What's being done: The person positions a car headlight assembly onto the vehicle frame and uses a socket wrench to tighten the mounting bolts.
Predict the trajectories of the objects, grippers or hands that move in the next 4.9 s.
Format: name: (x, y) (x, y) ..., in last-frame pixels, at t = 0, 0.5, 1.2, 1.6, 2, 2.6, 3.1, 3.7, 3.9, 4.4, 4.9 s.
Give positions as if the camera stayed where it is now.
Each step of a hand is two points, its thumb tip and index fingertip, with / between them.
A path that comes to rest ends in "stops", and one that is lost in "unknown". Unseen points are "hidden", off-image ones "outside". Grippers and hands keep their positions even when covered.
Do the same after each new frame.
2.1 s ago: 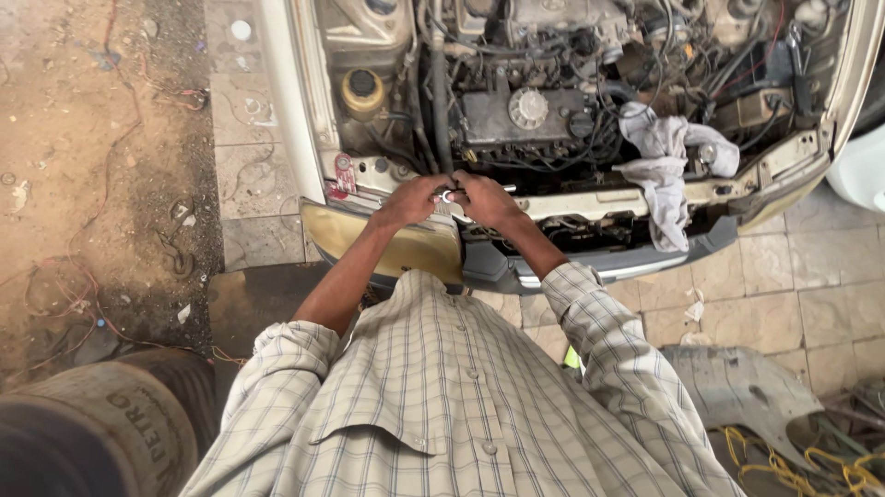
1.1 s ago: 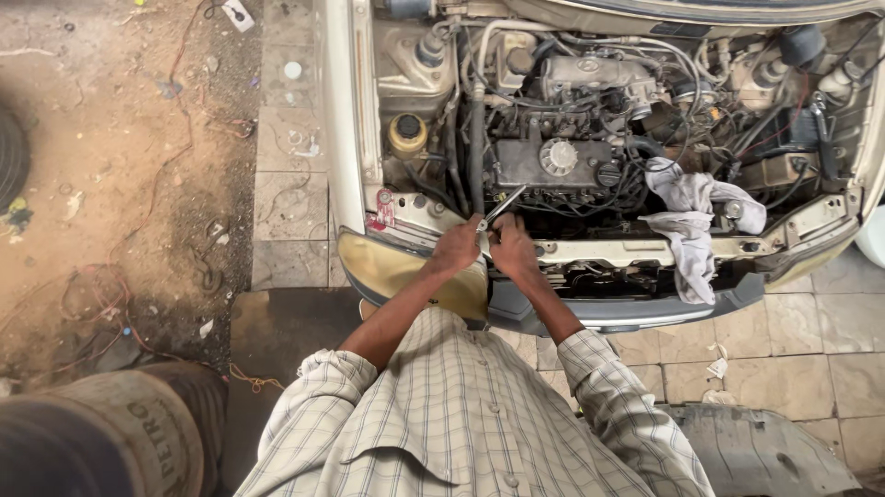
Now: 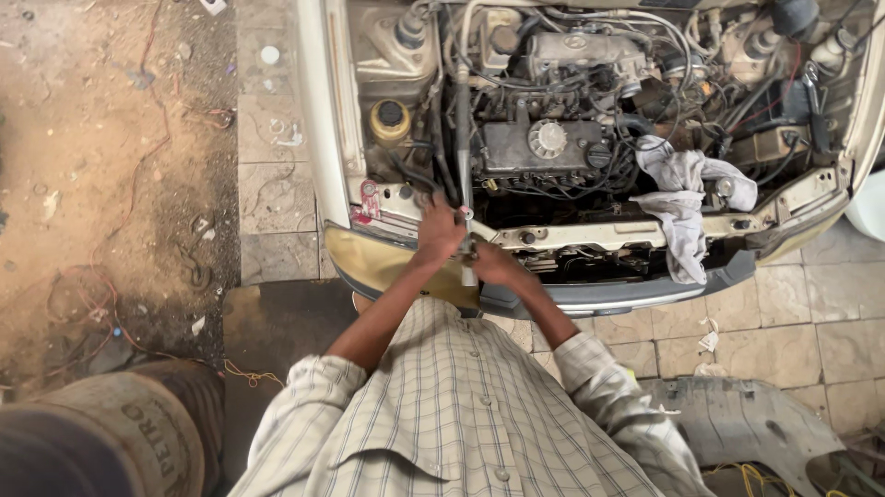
left hand: (465, 217)/(453, 196) (458, 223)/(452, 192) (459, 225)/(447, 205) (435, 215)/(435, 186) (459, 239)/(447, 212) (462, 243)/(449, 215) (453, 231)/(441, 212) (455, 210)/(442, 185) (446, 229)/(449, 205) (443, 239)/(441, 217) (446, 222)/(435, 194)
right hand: (459, 257)/(466, 242) (477, 261)/(484, 252) (477, 271)/(490, 247) (476, 246)/(486, 227) (446, 285)/(446, 275) (444, 286)/(449, 276) (449, 278)/(452, 274) (454, 284)/(460, 277) (448, 268)/(448, 256) (432, 284)/(431, 278) (447, 276)/(452, 268)

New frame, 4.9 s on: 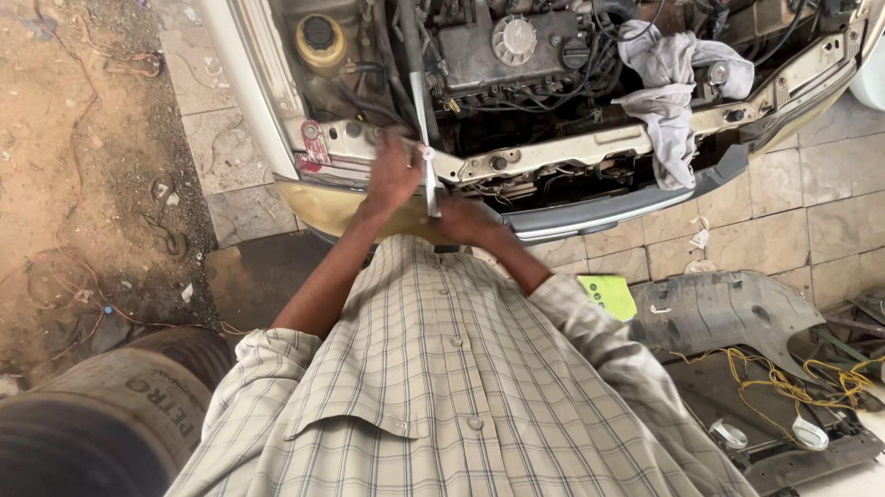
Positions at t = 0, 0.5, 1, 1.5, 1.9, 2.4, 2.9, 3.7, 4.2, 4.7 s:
chrome T-handle socket wrench: (427, 155) (422, 149) (422, 142) (422, 146) (425, 142) (421, 144) (417, 141) (401, 160) (355, 164) (367, 173)
left hand: (419, 158)/(401, 128) (420, 162)/(435, 154) (407, 151)/(430, 137) (415, 149)/(429, 133) (416, 161)/(418, 129) (395, 168)/(400, 125) (372, 148)/(376, 136) (368, 121)/(374, 87) (380, 79)/(369, 56) (453, 123)/(453, 108)
right hand: (428, 217)/(433, 207) (444, 182)/(448, 171) (450, 164)/(455, 141) (452, 169)/(465, 168) (407, 215)/(407, 203) (458, 166)/(466, 130) (443, 149)/(450, 142) (421, 158)/(420, 200) (357, 185)/(347, 198) (331, 189)/(344, 185)

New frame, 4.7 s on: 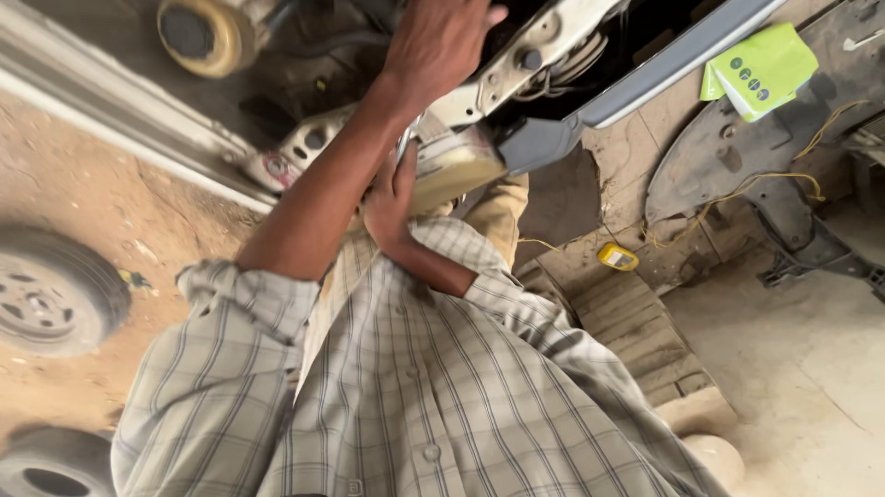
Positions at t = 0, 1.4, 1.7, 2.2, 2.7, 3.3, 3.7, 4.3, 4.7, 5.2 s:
chrome T-handle socket wrench: (411, 127) (486, 59) (487, 57) (499, 91) (492, 81) (461, 46) (458, 48) (453, 63) (455, 45) (461, 63)
left hand: (493, 13)/outside (464, 95)/(462, 55) (464, 110)/(468, 69) (467, 119)/(471, 98) (462, 106)/(473, 77) (437, 69)/(442, 68) (436, 88)/(443, 62) (432, 68)/(422, 77) (426, 37)/(403, 1) (451, 17)/(422, 25)
right hand: (382, 161)/(390, 144) (511, 19)/outside (523, 37)/(544, 23) (530, 77)/(549, 63) (517, 59)/(531, 36) (489, 23)/(507, 2) (479, 18)/outside (465, 52)/(493, 11) (479, 48)/(517, 14) (485, 86)/(514, 91)

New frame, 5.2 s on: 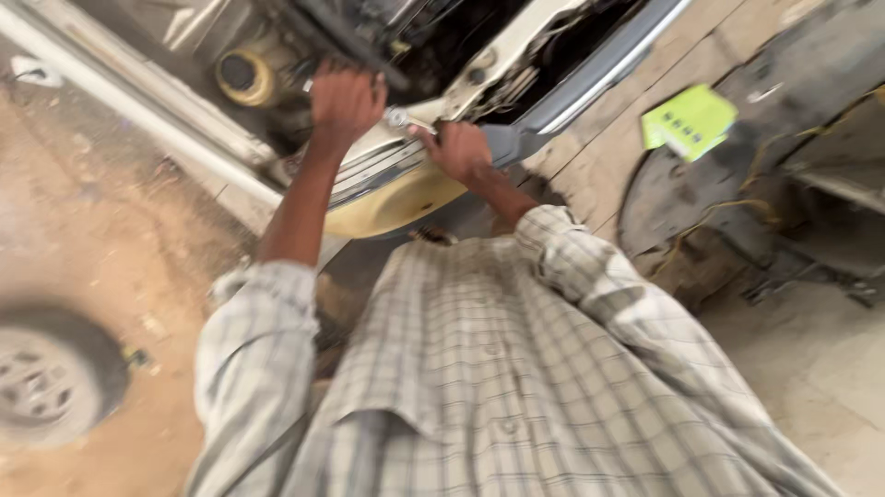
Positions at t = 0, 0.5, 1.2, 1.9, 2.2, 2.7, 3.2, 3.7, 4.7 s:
chrome T-handle socket wrench: (396, 117) (386, 135) (396, 143) (394, 156) (396, 161) (397, 159) (399, 162) (401, 166) (373, 176)
left hand: (381, 84)/(362, 93) (380, 149)/(369, 155) (386, 160)/(373, 149) (355, 143)/(334, 130) (361, 150)/(338, 131) (360, 136)/(348, 125) (372, 133)/(360, 120) (386, 129)/(379, 111) (401, 148)/(398, 137)
right hand: (416, 131)/(444, 137) (396, 125)/(415, 95) (421, 148)/(444, 122) (426, 166)/(443, 142) (423, 167)/(438, 150) (426, 173)/(446, 169) (424, 186)/(444, 189) (410, 192)/(427, 204) (360, 192)/(356, 199)

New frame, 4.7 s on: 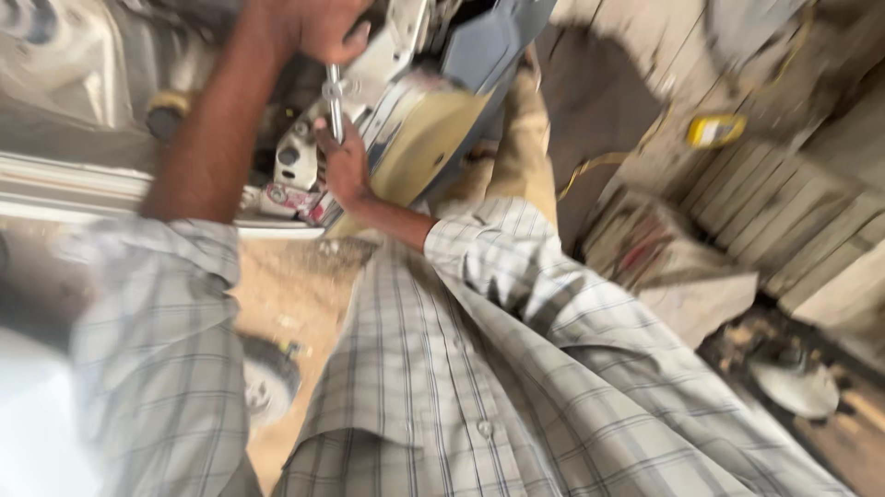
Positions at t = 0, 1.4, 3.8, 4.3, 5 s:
chrome T-handle socket wrench: (332, 91) (349, 17) (399, 82) (388, 80) (378, 8)
left hand: (359, 33)/(350, 13) (341, 66)/(322, 26) unknown
right hand: (320, 124)/(320, 130) outside (414, 142)/(436, 151) (360, 100)/(373, 126) (401, 100)/(400, 67)

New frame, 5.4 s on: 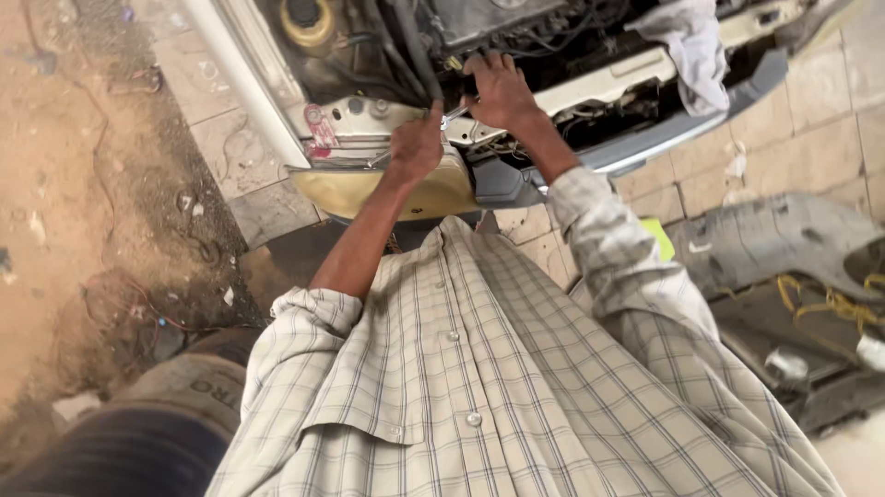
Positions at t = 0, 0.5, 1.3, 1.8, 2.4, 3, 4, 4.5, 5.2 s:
chrome T-handle socket wrench: (445, 120) (449, 105) (448, 97) (455, 122) (451, 111) (437, 119) (423, 137) (430, 113) (437, 105)
left hand: (433, 135)/(434, 93) (448, 117)/(432, 109) (438, 98)/(432, 94) (435, 125)/(433, 113) (441, 114)/(423, 109) (413, 98)/(404, 94) (434, 100)/(427, 86) (475, 79)/(486, 65) (429, 135)/(425, 103)
right hand: (466, 100)/(471, 77) (462, 99)/(482, 85) (463, 102)/(497, 105) (469, 123)/(494, 120) (464, 116)/(497, 123) (450, 117)/(490, 136) (444, 167)/(428, 174) (411, 143)/(387, 150) (473, 125)/(478, 116)

